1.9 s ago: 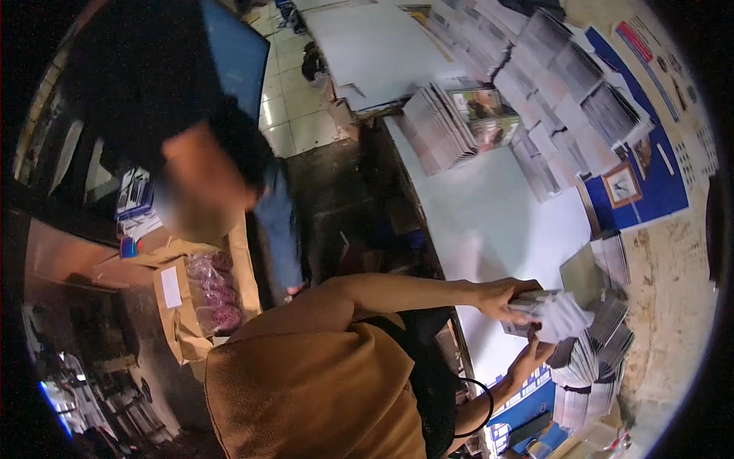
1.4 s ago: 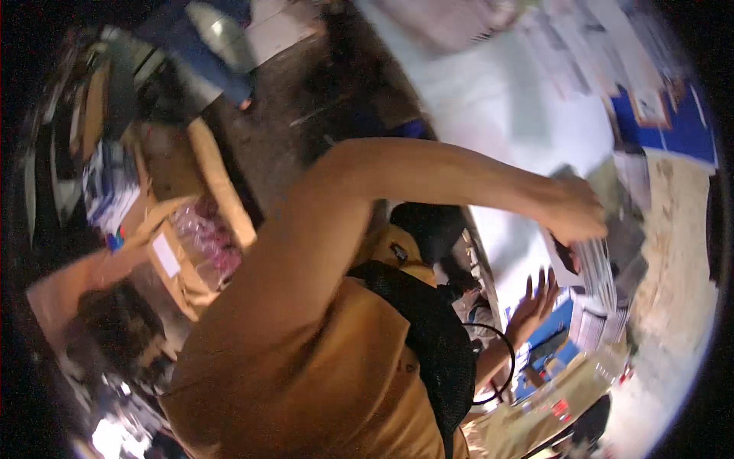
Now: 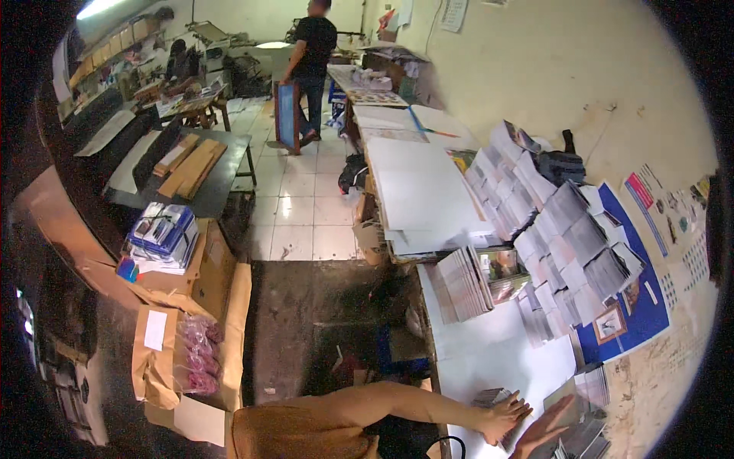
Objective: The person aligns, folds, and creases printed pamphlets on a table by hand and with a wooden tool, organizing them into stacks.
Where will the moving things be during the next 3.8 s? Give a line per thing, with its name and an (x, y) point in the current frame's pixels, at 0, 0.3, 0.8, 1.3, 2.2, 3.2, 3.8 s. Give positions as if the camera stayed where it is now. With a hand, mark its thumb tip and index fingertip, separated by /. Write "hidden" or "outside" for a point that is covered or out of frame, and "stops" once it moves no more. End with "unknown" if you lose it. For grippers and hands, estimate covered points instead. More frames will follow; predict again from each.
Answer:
stack of folded white pamphlets: (499, 413) (503, 416) (521, 422) (516, 427) (518, 432) (503, 414) (516, 429)
left hand: (493, 440)/(527, 408) (498, 427)/(516, 408) (505, 429)/(520, 394) (489, 438)/(510, 400) (524, 456)/(564, 426) (492, 389)/(502, 392) (515, 432)/(526, 412)
right hand: (560, 425)/(562, 409) (522, 437)/(529, 433) (499, 440)/(502, 439) (491, 442)/(493, 433) (490, 439)/(519, 432) (486, 435)/(519, 438) (499, 431)/(505, 428)

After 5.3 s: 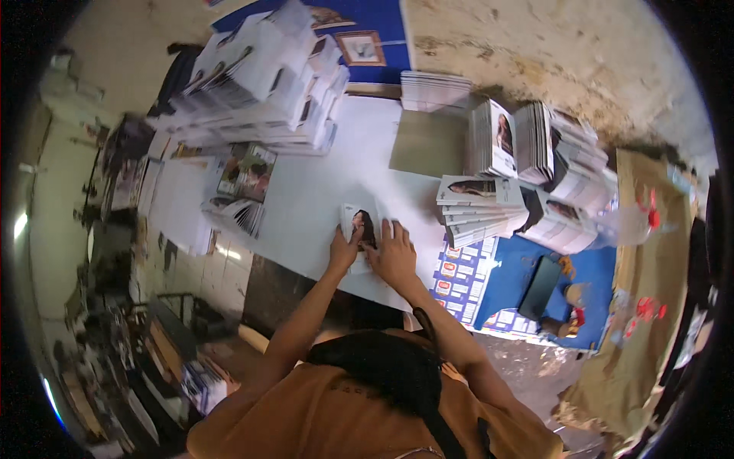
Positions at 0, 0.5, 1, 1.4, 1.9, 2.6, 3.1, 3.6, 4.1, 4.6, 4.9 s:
stack of folded white pamphlets: (362, 233) (378, 231) (397, 235) (389, 238) (376, 230) (384, 235) (385, 236) (386, 232) (379, 231) (372, 235) (365, 240)
left hand: (358, 225)/(347, 219) (379, 232)/(364, 230) (374, 192)/(372, 202) (360, 183)/(352, 188) (341, 195)/(319, 198) (359, 233)/(336, 224) (364, 249)/(344, 237) (360, 247)/(344, 234) (358, 248)/(341, 237) (345, 259)/(325, 261) (390, 399)/(395, 395)
right hand: (371, 240)/(385, 222) (372, 223)/(369, 203) (377, 230)/(377, 207) (376, 227)/(374, 203) (363, 232)/(362, 210) (375, 218)/(374, 201) (377, 216)/(376, 200) (378, 223)/(382, 196) (375, 243)/(384, 212) (369, 240)/(377, 211) (360, 240)/(367, 211)

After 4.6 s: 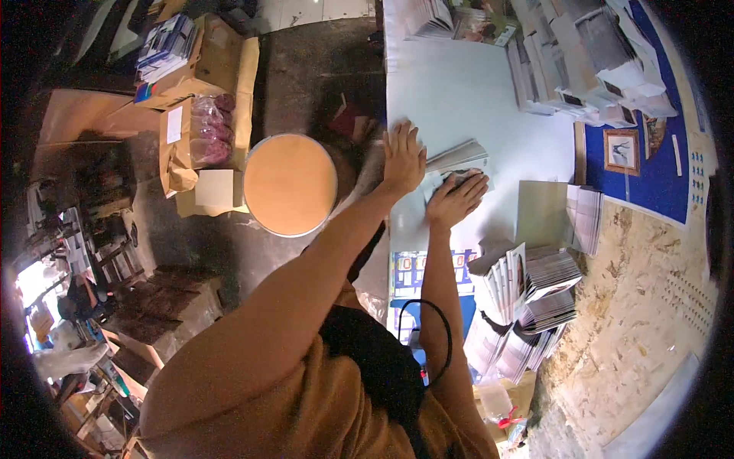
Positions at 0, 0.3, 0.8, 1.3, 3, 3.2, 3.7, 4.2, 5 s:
stack of folded white pamphlets: (454, 169) (445, 160) (469, 172) (467, 186) (467, 186) (467, 186) (467, 186) (467, 186) (455, 182)
left hand: (422, 148)/(413, 127) (284, 248)/(286, 246) (257, 321)/(257, 321) (222, 327)/(226, 325) (161, 119)/(169, 125) (191, 81)/(195, 89) (267, 51)/(271, 52) (299, 42)/(296, 47) (269, 98)/(267, 100)
right hand: (453, 172)/(482, 172) (449, 161)/(478, 160) (470, 166)/(487, 161) (434, 251)/(461, 252) (274, 141)/(289, 142) (252, 136)/(261, 134) (288, 83)/(293, 95) (234, 166)/(236, 170) (467, 213)/(466, 222)

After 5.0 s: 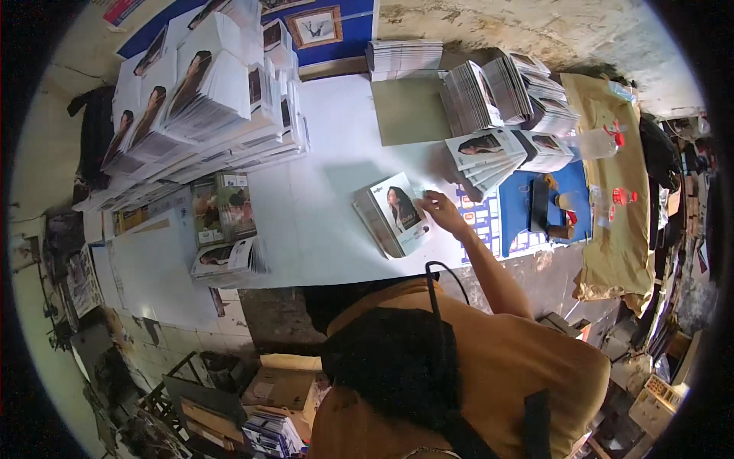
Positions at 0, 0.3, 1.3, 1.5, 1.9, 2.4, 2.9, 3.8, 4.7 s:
stack of folded white pamphlets: (392, 215) (397, 215) (335, 268) (337, 243) (356, 241) (355, 236) (348, 240) (355, 241) (343, 238)
left hand: (329, 361)/(329, 361) (304, 308)/(294, 295) (339, 275)/(326, 264) (348, 265)/(330, 252) (364, 257)/(330, 232) (353, 265)/(324, 232) (349, 261)/(347, 241) (355, 248)/(340, 235) (347, 250)/(340, 240)
right hand: (419, 199)/(426, 190) (406, 195)/(413, 205) (347, 261)/(339, 242) (361, 252)/(349, 228) (378, 250)/(369, 212) (377, 244)/(369, 220) (372, 259)/(373, 222) (411, 241)/(410, 217) (368, 246)/(362, 218)

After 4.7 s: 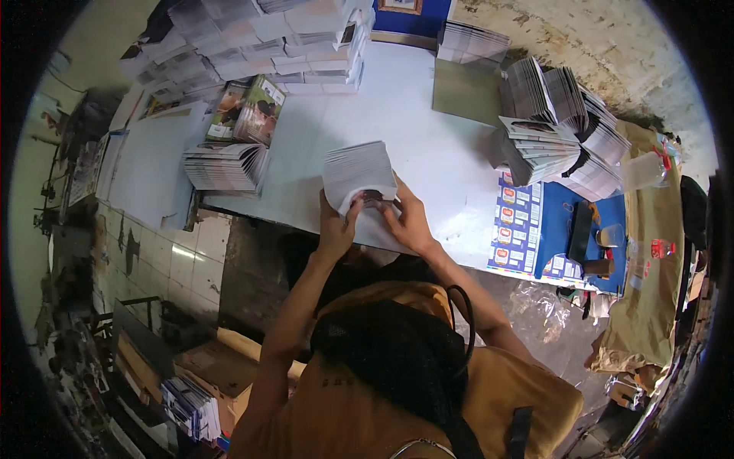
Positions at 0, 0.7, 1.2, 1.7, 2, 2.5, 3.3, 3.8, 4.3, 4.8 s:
stack of folded white pamphlets: (360, 179) (416, 68) (455, 79) (472, 71) stops
stack of folded white pamphlets: (540, 146) (540, 146) (540, 146) (540, 146) (540, 146) (540, 146) (537, 143) (545, 103) (387, 141) (386, 168)
left hand: (359, 198)/(355, 186) (406, 57)/(411, 59) (447, 63)/(451, 79) (463, 42)/(468, 55) (459, 55)/(455, 83) (315, 211)/(318, 203) (524, 145)/(530, 159) (500, 173)/(493, 157) (374, 139)/(378, 130) (381, 199)/(351, 156)
right hand: (385, 201)/(390, 163) (408, 138)/(408, 128) (414, 141)/(404, 129) (401, 142)/(399, 128) (409, 139)/(410, 128) (463, 157)/(473, 133) (538, 181)/(555, 130) (548, 131)/(547, 107) (383, 189)/(378, 153) (396, 197)/(404, 160)

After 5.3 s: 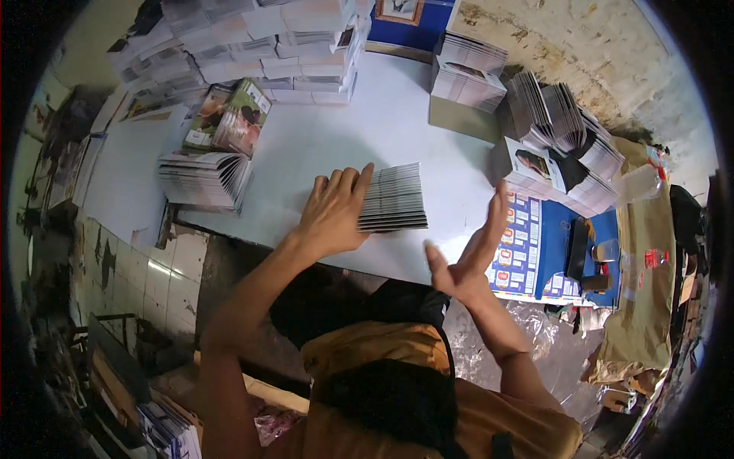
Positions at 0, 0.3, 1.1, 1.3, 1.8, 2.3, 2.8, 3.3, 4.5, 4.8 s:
stack of folded white pamphlets: (388, 199) (381, 202) (394, 218) (389, 207) (392, 190) (399, 212) (406, 214) (409, 220) (411, 204) (405, 214)
left hand: (367, 231)/(367, 168) (367, 211)/(355, 180) (373, 258)/(342, 203) (365, 255)/(345, 211) (371, 217)/(355, 202) (410, 127)/(392, 117) (415, 150)/(398, 131) (432, 182)/(411, 140) (379, 244)/(360, 195) (376, 251)/(359, 207)
right hand: (434, 236)/(497, 189) (408, 234)/(459, 176) (391, 240)/(393, 222) (390, 239)/(392, 218) (393, 220)/(398, 202) (415, 219)/(417, 224) (415, 217)/(418, 223) (417, 218)/(421, 225) (407, 241)/(409, 218) (404, 244)/(403, 229)

